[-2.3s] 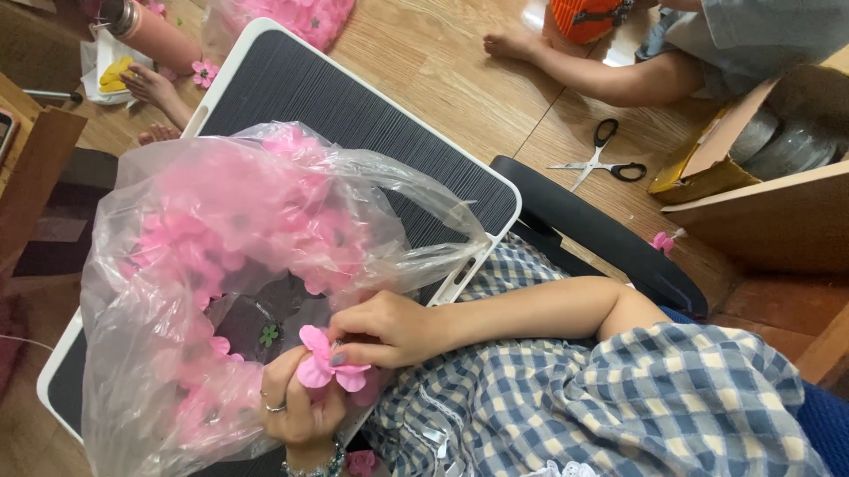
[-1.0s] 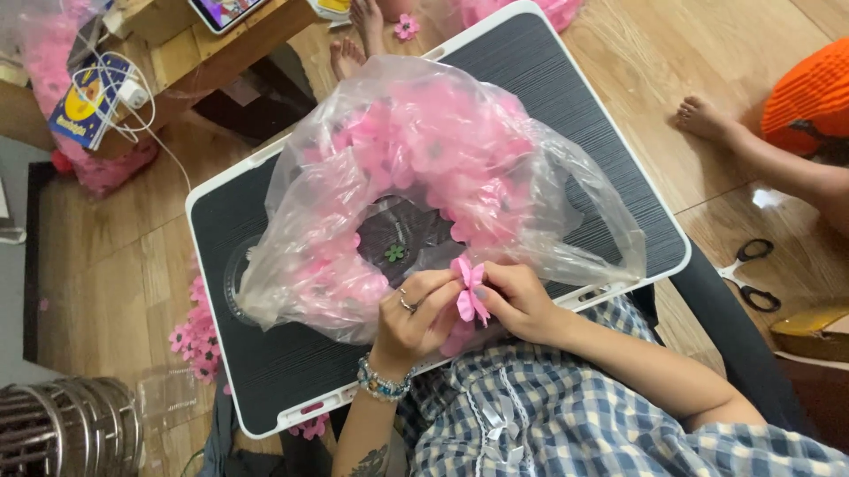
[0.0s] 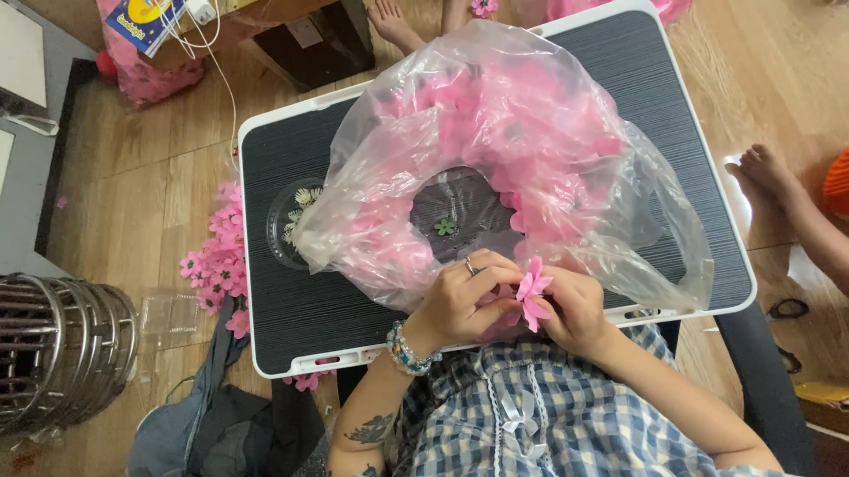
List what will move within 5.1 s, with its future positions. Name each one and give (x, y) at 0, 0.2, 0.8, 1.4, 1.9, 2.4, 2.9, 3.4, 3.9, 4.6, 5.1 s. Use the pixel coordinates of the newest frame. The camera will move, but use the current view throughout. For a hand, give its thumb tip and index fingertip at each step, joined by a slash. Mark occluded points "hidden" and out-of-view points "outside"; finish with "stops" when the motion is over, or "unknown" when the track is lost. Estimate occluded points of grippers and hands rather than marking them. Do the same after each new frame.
pink artificial flower: (532, 294) (532, 296) (536, 288) (529, 287) (528, 278) (538, 280) (527, 287) (512, 293) (530, 286) (530, 295) (526, 304)
left hand: (528, 302)/(527, 281) (522, 306)/(522, 288) (526, 296)/(527, 281) (523, 298)/(522, 273) (519, 292)/(516, 269) (511, 290)/(524, 277) (508, 294)/(511, 281) (501, 298)/(497, 287) (514, 291)/(518, 283) (517, 298)/(520, 288) (518, 308)/(516, 296)
right hand: (531, 301)/(533, 297) (528, 304)/(532, 296) (547, 291)/(522, 291) (535, 297)/(525, 290) (533, 284)/(525, 274) (541, 284)/(521, 293) (532, 291)/(523, 298) (514, 298)/(517, 294) (533, 282)/(530, 305) (526, 300)/(526, 290) (523, 306)/(535, 300)

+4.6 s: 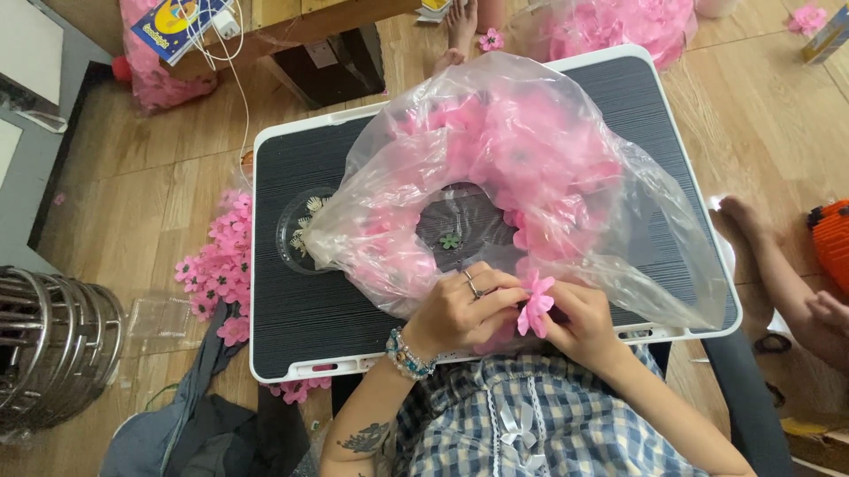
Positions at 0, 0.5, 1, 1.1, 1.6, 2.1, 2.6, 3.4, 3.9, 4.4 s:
left hand: (524, 305)/(528, 295) (524, 314)/(524, 303) (516, 319)/(519, 303) (514, 316)/(517, 302) (516, 319)/(513, 307) (524, 313)/(526, 296) (530, 316)/(530, 302) (532, 317)/(531, 302) (532, 316)/(534, 302) (522, 325)/(523, 298)
right hand: (530, 308)/(530, 300) (528, 314)/(539, 309) (527, 325)/(539, 310) (526, 325)/(537, 308) (522, 329)/(535, 312) (545, 316)/(539, 297) (545, 326)/(543, 305) (544, 322)/(540, 316) (543, 324)/(535, 310) (537, 316)/(534, 301)

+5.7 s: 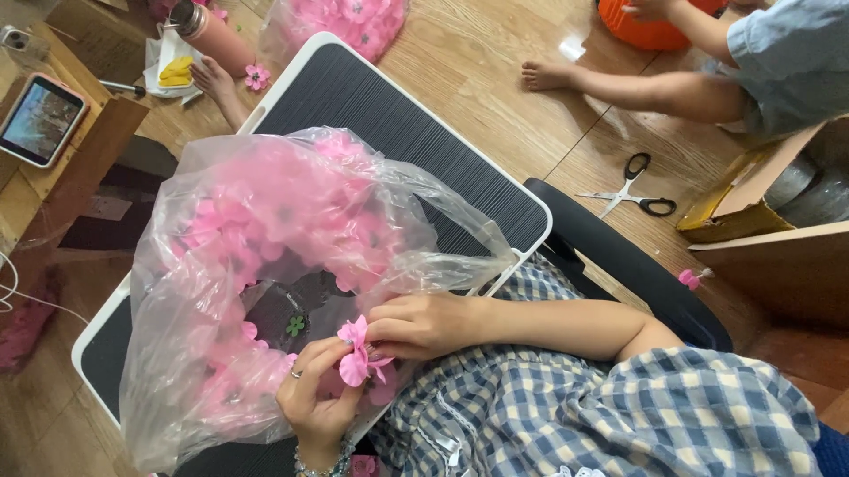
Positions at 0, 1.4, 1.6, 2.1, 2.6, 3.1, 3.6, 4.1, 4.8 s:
pink artificial flower: (361, 354) (368, 356) (369, 354) (368, 350) (366, 347) (366, 341) (369, 332) (370, 336) (374, 340)
left hand: (369, 368)/(350, 348) (375, 360)/(358, 356) (379, 362)/(359, 355) (380, 363)/(353, 347) (369, 357)/(351, 347) (367, 352)/(347, 336) (347, 338)/(358, 325) (354, 335)/(358, 327) (367, 350)/(355, 336)
right hand: (376, 348)/(368, 339) (380, 355)/(379, 345) (377, 356)/(385, 347) (378, 351)/(377, 343) (374, 348)/(376, 334) (376, 341)/(368, 322) (374, 337)/(373, 318) (372, 340)/(371, 324) (373, 346)/(385, 339)

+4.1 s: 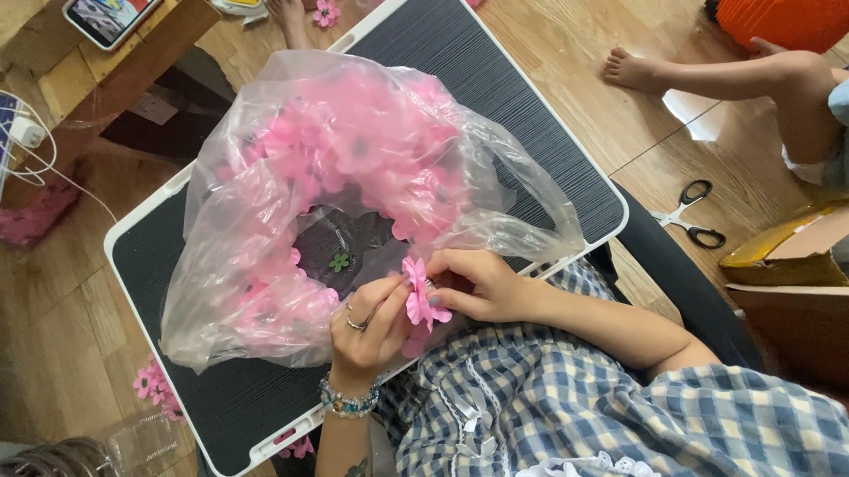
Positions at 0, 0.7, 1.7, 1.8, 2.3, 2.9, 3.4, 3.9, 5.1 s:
left hand: (408, 289)/(414, 282) (417, 307)/(408, 291) (407, 313)/(406, 293) (407, 318)/(406, 289) (413, 314)/(410, 295) (412, 303)/(408, 289) (409, 309)/(408, 296) (418, 313)/(404, 290) (435, 319)/(417, 292)
right hand: (423, 299)/(422, 283) (423, 305)/(433, 301) (420, 305)/(430, 311) (422, 309)/(432, 307) (436, 313)/(434, 305) (436, 301)/(430, 298) (434, 305)/(433, 306) (428, 304)/(421, 299) (433, 309)/(430, 298)

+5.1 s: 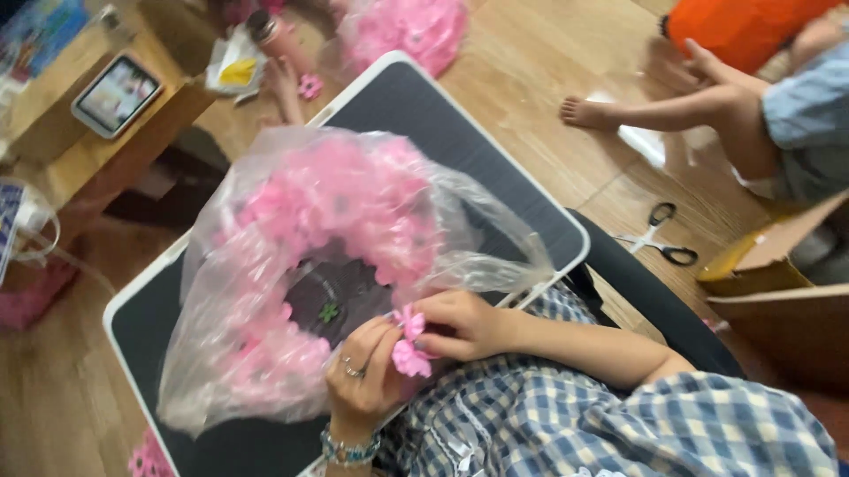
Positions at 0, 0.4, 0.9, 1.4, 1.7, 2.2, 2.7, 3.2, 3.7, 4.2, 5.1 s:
left hand: (422, 352)/(402, 327) (404, 346)/(399, 329) (412, 349)/(398, 332) (422, 359)/(394, 337) (416, 364)/(391, 347) (394, 348)/(382, 334) (391, 341)/(389, 333) (406, 350)/(391, 336) (408, 363)/(386, 345) (404, 360)/(386, 349) (394, 340)/(370, 309)
right hand: (418, 342)/(414, 332) (421, 347)/(420, 331) (415, 347)/(416, 332) (417, 355)/(414, 337) (425, 364)/(408, 344) (428, 330)/(420, 314) (416, 340)/(424, 311) (412, 344)/(413, 328) (411, 356)/(408, 338) (422, 345)/(414, 343) (418, 334)/(409, 322)

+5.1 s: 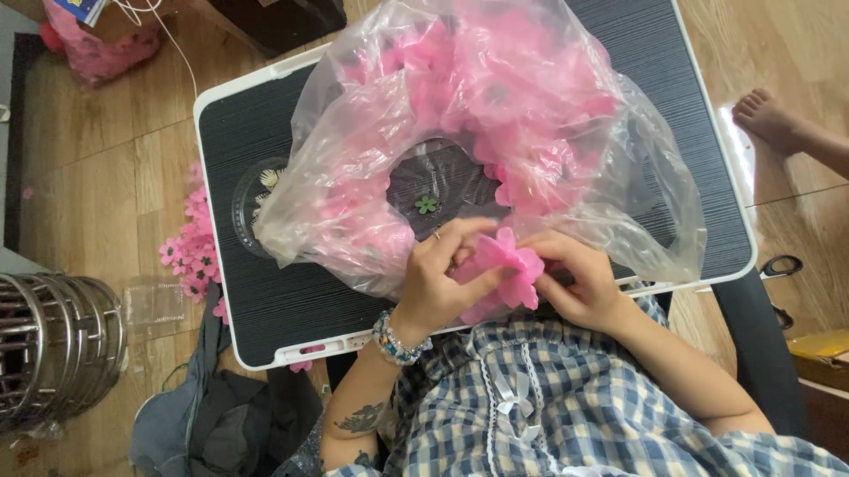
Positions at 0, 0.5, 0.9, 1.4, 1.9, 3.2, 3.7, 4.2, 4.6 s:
pink artificial flower: (515, 269) (539, 253) (525, 250) (545, 244) (530, 273) (418, 227) (428, 245) (434, 257) (469, 272)
pink fabric petal layer: hidden (481, 239) (497, 241) (474, 236) (490, 258) hidden hidden hidden hidden
left hand: (509, 267)/(495, 224) (462, 233)/(459, 248) (475, 241)/(497, 236) (474, 249)/(470, 225) (512, 284)/(522, 265) (404, 218)/(440, 218) (414, 233)/(419, 247) (427, 249)/(433, 238) (452, 253)/(470, 256)
right hand: (526, 272)/(521, 256) (552, 263)/(545, 244) (524, 264)/(536, 245) (554, 248)/(554, 227) (537, 278)/(534, 258) unknown

